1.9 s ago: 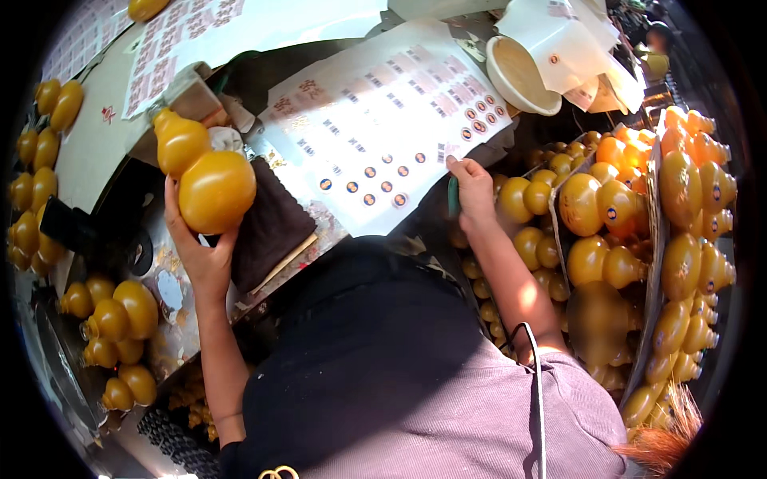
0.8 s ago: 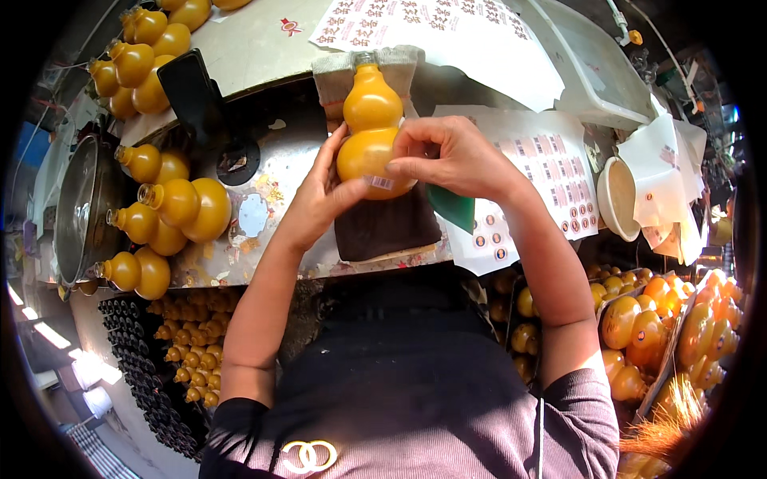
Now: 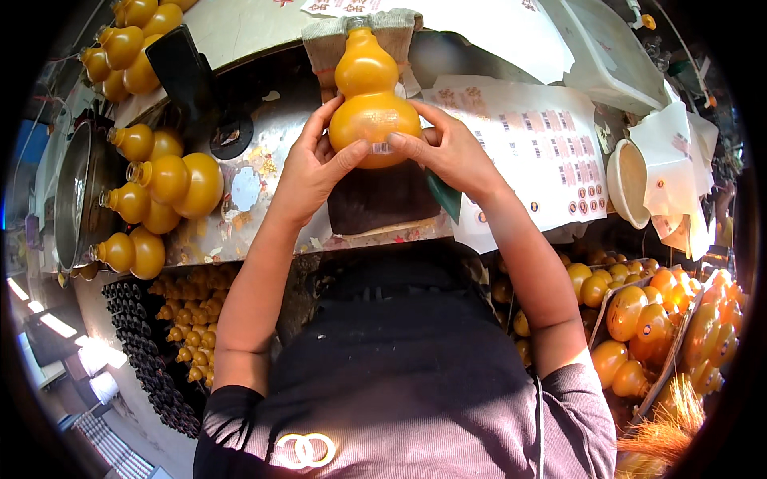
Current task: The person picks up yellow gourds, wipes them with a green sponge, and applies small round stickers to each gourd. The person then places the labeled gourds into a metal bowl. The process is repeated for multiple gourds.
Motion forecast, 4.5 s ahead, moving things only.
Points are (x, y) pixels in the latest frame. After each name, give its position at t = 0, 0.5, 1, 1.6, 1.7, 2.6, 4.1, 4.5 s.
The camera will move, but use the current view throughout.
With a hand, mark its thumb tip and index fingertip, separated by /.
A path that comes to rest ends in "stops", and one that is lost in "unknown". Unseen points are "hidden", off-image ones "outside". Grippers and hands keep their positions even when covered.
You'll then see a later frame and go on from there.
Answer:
green flat scraper: (446, 196) (445, 197) (440, 193) (439, 200) (438, 202) (437, 201) (436, 174) (442, 168)
left hand: (370, 144)/(345, 99) (374, 153)/(344, 102) (374, 139)/(347, 100) (369, 148)/(342, 95) (368, 151)/(342, 96) (367, 149)/(341, 97) (376, 128)/(344, 97) (357, 113)/(350, 97)
right hand: (391, 141)/(403, 113) (391, 149)/(396, 114) (390, 135)/(399, 114) (390, 150)/(402, 112) (392, 158)/(407, 114) (392, 145)/(406, 110) (385, 126)/(410, 106) (397, 111)/(405, 107)

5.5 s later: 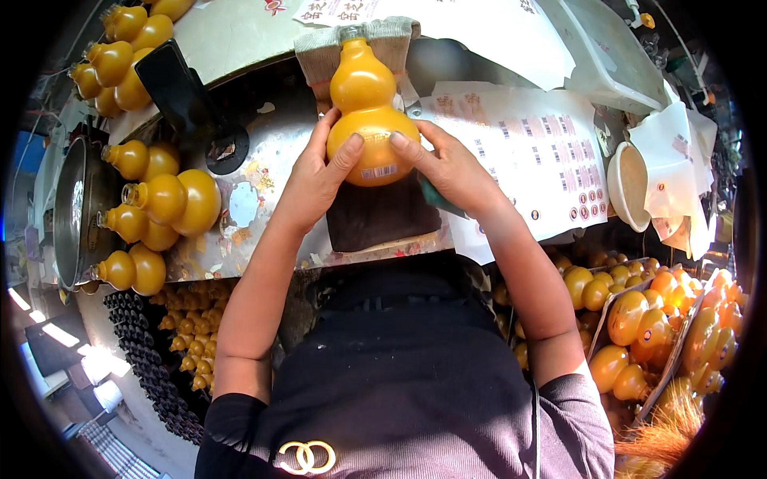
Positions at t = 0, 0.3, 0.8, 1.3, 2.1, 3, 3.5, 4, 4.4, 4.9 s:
green flat scraper: (437, 196) (446, 161) (348, 216) (436, 118) (353, 213) (392, 167) (381, 196) (493, 193) (473, 47) (526, 138)
Chinese character decal: hidden hidden hidden hidden hidden hidden hidden outside outside (506, 25)
left hand: (353, 128)/(345, 109) (338, 128)/(342, 113) (344, 127)/(352, 110) (342, 126)/(346, 108) (317, 119)/(342, 103) (334, 117)/(345, 101) (332, 127)/(338, 109) (360, 187)/(339, 129) (374, 183)/(344, 119) (374, 186)/(338, 122)
right hand: (401, 132)/(397, 137) (452, 138)/(442, 129) (369, 230)/(352, 216) (436, 116)/(439, 94) (385, 224)/(382, 202) (421, 183)/(410, 174) (404, 221)/(392, 212) (490, 145)/(473, 159) (467, 4)/outside (497, 85)/(510, 40)

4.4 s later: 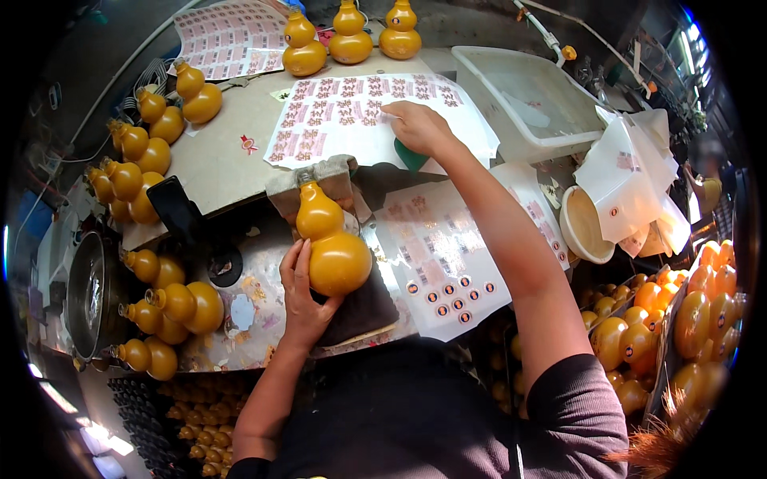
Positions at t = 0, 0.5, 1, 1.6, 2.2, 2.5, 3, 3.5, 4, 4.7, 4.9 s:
green flat scraper: (410, 154) (460, 226) (448, 237) (433, 270) (416, 306) (408, 305) stops
Chinese character decal: (376, 113) (420, 137) (419, 177) (321, 266) (332, 264) stops
left hand: (343, 289)/(309, 244) (343, 291)/(305, 246) (344, 294)/(310, 241) (342, 291)/(298, 239) (328, 275)/(308, 236) (327, 280)/(307, 237) (324, 279)/(307, 237) (321, 275)/(307, 237) (325, 283)/(307, 241) stops
right hand: (397, 117)/(385, 110) (428, 188)/(433, 143) (435, 192)/(431, 188) (386, 279)/(342, 255) (373, 261)/(377, 225) (350, 276)/(359, 236) (354, 264)/(360, 233) stops

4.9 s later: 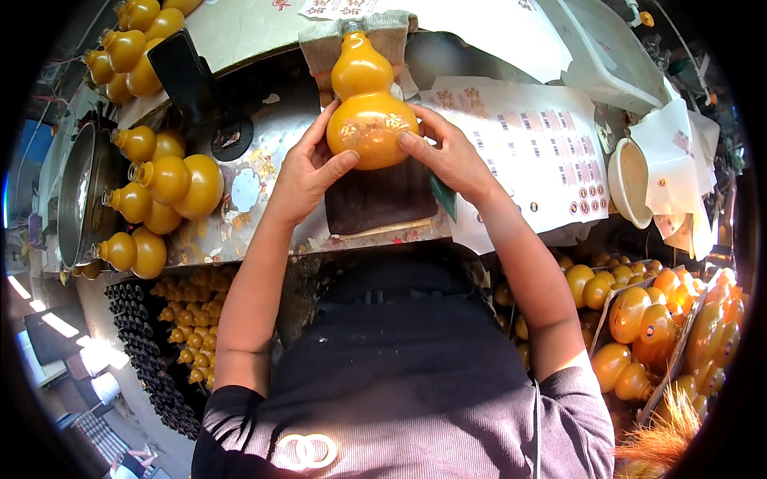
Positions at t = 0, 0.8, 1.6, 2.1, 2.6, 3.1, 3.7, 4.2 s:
green flat scraper: (443, 196) (424, 164) (373, 214) (434, 176) (434, 171) (442, 185) stops
left hand: (360, 153)/(337, 105) (356, 144)/(341, 105) (344, 129)/(343, 106) (356, 124)/(346, 102) (336, 124)/(335, 104) (339, 130)/(338, 105) (342, 123)/(341, 103) (359, 113)/(345, 92)
right hand: (399, 137)/(403, 109) (424, 160)/(439, 154) (377, 214)/(374, 204) (394, 116)/(398, 116) (411, 110)/(401, 120) (404, 134)/(399, 115) (400, 115)/(390, 113) (380, 123)/(395, 108)

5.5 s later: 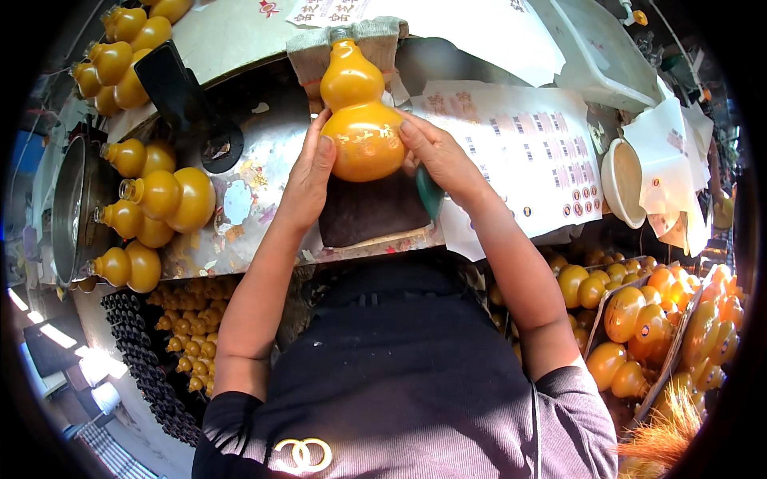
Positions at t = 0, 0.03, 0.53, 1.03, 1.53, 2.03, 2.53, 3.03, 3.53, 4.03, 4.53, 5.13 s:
green flat scraper: (429, 193) (428, 192) (432, 189) (430, 188) (428, 167) (422, 139) (393, 109) (386, 102) (419, 125) (443, 144) (320, 184) (369, 95)
left hand: (323, 132)/(331, 112) (319, 131)/(331, 112) (328, 119)/(344, 109) (348, 120)/(346, 110) (315, 114)/(329, 108) (325, 120)/(336, 105) (320, 121)/(342, 110) (323, 119)/(336, 107) (327, 112)/(343, 98) (332, 102)/(348, 102) (347, 98)/(355, 102) (332, 130)/(338, 109)
right hand: (401, 123)/(385, 121) (402, 122)/(386, 123) (392, 118)/(378, 122) (381, 119)/(376, 126) (425, 99)/(398, 118) (419, 126)/(429, 118) (393, 114)/(394, 87) (384, 104)/(388, 79) (419, 115)/(430, 107) (437, 141)/(458, 127) (341, 206)/(316, 186) (372, 99)/(370, 69)

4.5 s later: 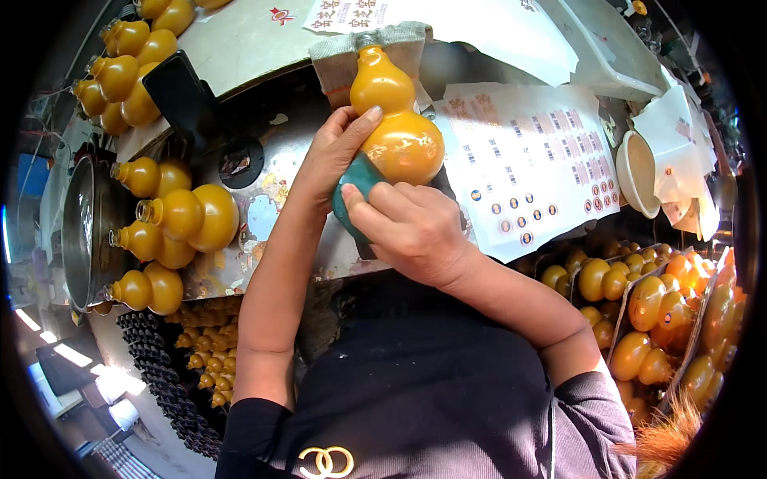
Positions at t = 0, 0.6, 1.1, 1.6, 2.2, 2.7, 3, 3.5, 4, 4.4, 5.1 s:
yellow gourd-shaped bottle: (394, 122) (392, 125) (387, 125) (369, 129) (358, 128) (361, 128) (358, 129) (389, 130) stops
green flat scraper: (356, 196) (402, 103) (400, 103) (555, 244) (564, 248) (566, 240) (566, 246) (533, 154) (462, 107) (457, 144) (455, 143)
Chinese character decal: (403, 147) (400, 149) (394, 151) (374, 146) (367, 147) (369, 148) (368, 149) (396, 159) stops
small round sticker: hidden hidden hidden (596, 211) (596, 211) (596, 214) (593, 217) (482, 84) (382, 75) (381, 84) (383, 86)
left hand: (376, 106)/(380, 110) (363, 140)/(363, 118) (351, 140)/(353, 120) (341, 114)/(337, 104) (306, 116)/(314, 105) (311, 117)/(319, 103) (312, 117)/(317, 105) (355, 91)/(360, 82) (374, 95)/(364, 81) stops
right hand: (378, 217)/(354, 198) (406, 107)/(400, 76) (404, 107)/(399, 76) (572, 190)/(562, 211) (585, 221)/(581, 226) (585, 210)/(580, 220) (586, 222)/(580, 223) (481, 100)/(486, 106) (392, 66)/(401, 64) (388, 85)/(395, 95) (389, 84)/(390, 96)

